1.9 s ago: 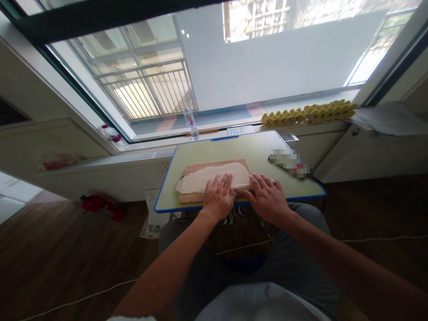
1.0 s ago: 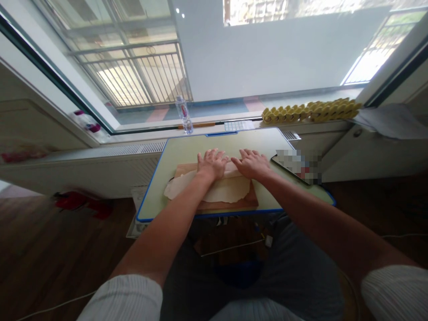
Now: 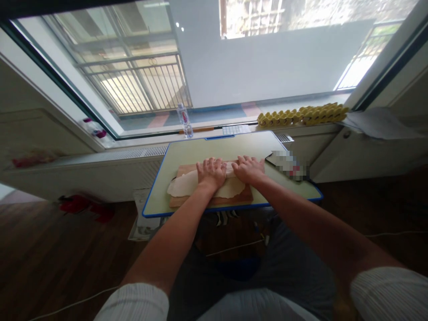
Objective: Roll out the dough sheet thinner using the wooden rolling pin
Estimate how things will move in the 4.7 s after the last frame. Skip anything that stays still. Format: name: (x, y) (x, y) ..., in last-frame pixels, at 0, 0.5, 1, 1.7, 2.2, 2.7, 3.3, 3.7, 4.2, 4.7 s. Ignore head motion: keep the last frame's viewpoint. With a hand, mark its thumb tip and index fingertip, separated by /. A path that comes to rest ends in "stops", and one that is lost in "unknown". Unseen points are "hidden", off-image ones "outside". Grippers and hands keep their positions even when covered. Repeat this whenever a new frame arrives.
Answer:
wooden rolling pin: (229, 175) (229, 171) (230, 177) (226, 165) (229, 171) (230, 169) (229, 165) (232, 173) (237, 186) (230, 169)
left hand: (225, 165)/(222, 161) (225, 157)/(222, 156) (226, 172)/(221, 163) (222, 147)/(218, 146) (225, 160)/(221, 156) (227, 159)/(222, 155) (222, 152)/(222, 150) (228, 167)/(224, 160) (229, 196)/(227, 180) (226, 159)/(223, 154)
right hand: (233, 163)/(238, 159) (229, 156)/(235, 152) (235, 170)/(240, 161) (233, 148)/(234, 146) (235, 158)/(237, 154) (232, 158)/(236, 153) (231, 148)/(236, 147) (235, 165)/(241, 158) (243, 193)/(243, 178) (231, 157)/(236, 150)

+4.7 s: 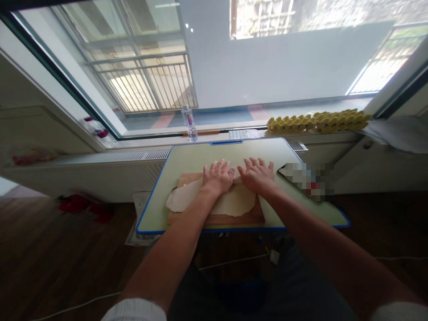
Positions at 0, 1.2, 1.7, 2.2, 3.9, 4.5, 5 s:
wooden rolling pin: (237, 180) (232, 198) (212, 193) (212, 179) (213, 182) (213, 176) (214, 173)
left hand: (233, 169)/(230, 162) (222, 203)/(223, 196) (203, 189)/(202, 179) (204, 167)/(203, 165) (204, 171)/(203, 174) (205, 164)/(204, 168) (205, 159)/(202, 164)
right hand: (240, 167)/(245, 159) (247, 199)/(246, 192) (218, 178)/(222, 169) (211, 162)/(216, 157) (212, 171)/(216, 166) (211, 162)/(218, 161) (210, 156)/(219, 155)

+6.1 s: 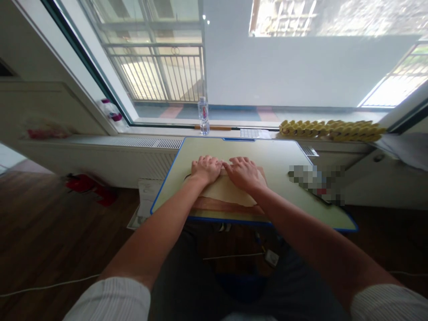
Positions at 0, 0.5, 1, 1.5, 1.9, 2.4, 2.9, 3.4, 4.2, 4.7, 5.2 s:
wooden rolling pin: (224, 172) (233, 173) (248, 181) (249, 179) (252, 179) (252, 180) (258, 185) (258, 186) (258, 188) (258, 184) (261, 191)
left hand: (221, 161)/(217, 164) (223, 162)/(222, 163) (241, 165)/(237, 162) (240, 164)/(236, 160) (237, 166)/(236, 160) (237, 166)/(237, 159) (243, 174)/(242, 166) (248, 176)/(243, 167) (246, 168)/(241, 163) (248, 163)/(242, 156) (250, 178)/(243, 169)
right hand: (226, 163)/(231, 163) (245, 181)/(243, 176) (258, 185)/(256, 180) (257, 173)/(255, 168) (246, 169)/(247, 162) (243, 167)/(245, 158) (267, 179)/(267, 172) (268, 181)/(269, 175) (274, 188)/(274, 189) (268, 170)/(270, 170) unknown

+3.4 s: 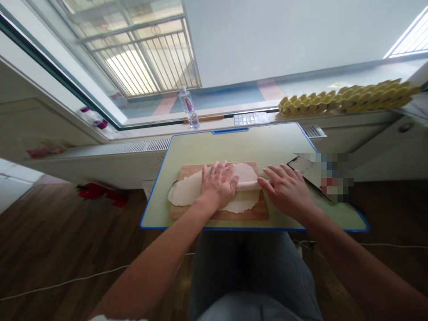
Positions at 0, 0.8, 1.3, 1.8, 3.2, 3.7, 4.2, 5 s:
wooden rolling pin: (250, 185) (250, 188) (252, 182) (254, 191) (257, 194) (255, 187) (254, 186) (258, 208)
left hand: (237, 176)/(233, 165) (235, 167)/(231, 160) (238, 160)/(232, 151) (240, 179)/(234, 167) (247, 187)/(238, 172) (247, 172)/(239, 160) (248, 170)/(240, 160) (251, 210)/(239, 185)
right hand: (260, 181)/(262, 171) (267, 188)/(268, 187) (261, 166)/(265, 164) unknown

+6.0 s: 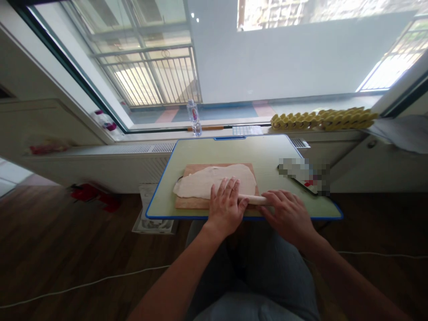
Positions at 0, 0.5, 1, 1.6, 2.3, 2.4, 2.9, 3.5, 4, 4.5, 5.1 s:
wooden rolling pin: (255, 200) (253, 184) (247, 159) (247, 157) (248, 158) (249, 158) (249, 161) (260, 161) (257, 164) (259, 165) (220, 172)
dough sheet: (216, 183) (215, 184) (218, 187) (218, 187) (218, 186) (217, 186) (217, 185) (221, 183) (221, 184) (224, 188) (220, 191)
left hand: (247, 199)/(241, 181) (244, 169)/(240, 163) (227, 166)/(226, 163) (231, 169)/(230, 167) (232, 171)/(231, 167) (232, 170)/(232, 167) (235, 168)/(235, 165) (203, 174)/(201, 175) (195, 181)/(194, 184) (191, 182)/(193, 183) (209, 165)/(208, 161)
right hand: (260, 205)/(263, 197) (258, 189)/(261, 187) (249, 171)/(253, 173) (248, 171)/(248, 170) (247, 170)/(248, 168) (247, 170)/(248, 167) (245, 172)/(249, 172) (251, 171)/(257, 173) (253, 175)/(257, 178) (256, 176)/(261, 178) (225, 173)/(224, 168)

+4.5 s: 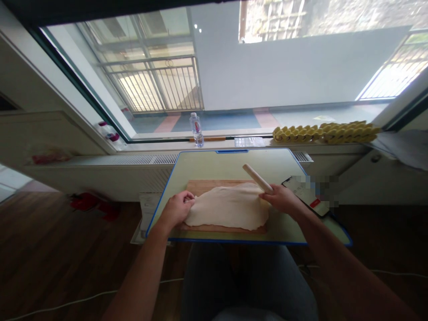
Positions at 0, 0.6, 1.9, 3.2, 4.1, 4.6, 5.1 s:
wooden rolling pin: (261, 183) (222, 190) (230, 194) (232, 191) (238, 192) stops
left hand: (193, 201)/(194, 200) (211, 183)/(211, 178) (221, 188)/(220, 180) (228, 178)/(227, 175) (233, 179)/(231, 174) (230, 177)/(228, 174) (232, 182)/(231, 175)
right hand: (259, 195)/(264, 196) (228, 192)/(226, 186) (236, 188)/(238, 179) (234, 183)/(237, 179) (241, 186)/(247, 178) (248, 196)/(247, 192) (244, 188)/(245, 177)

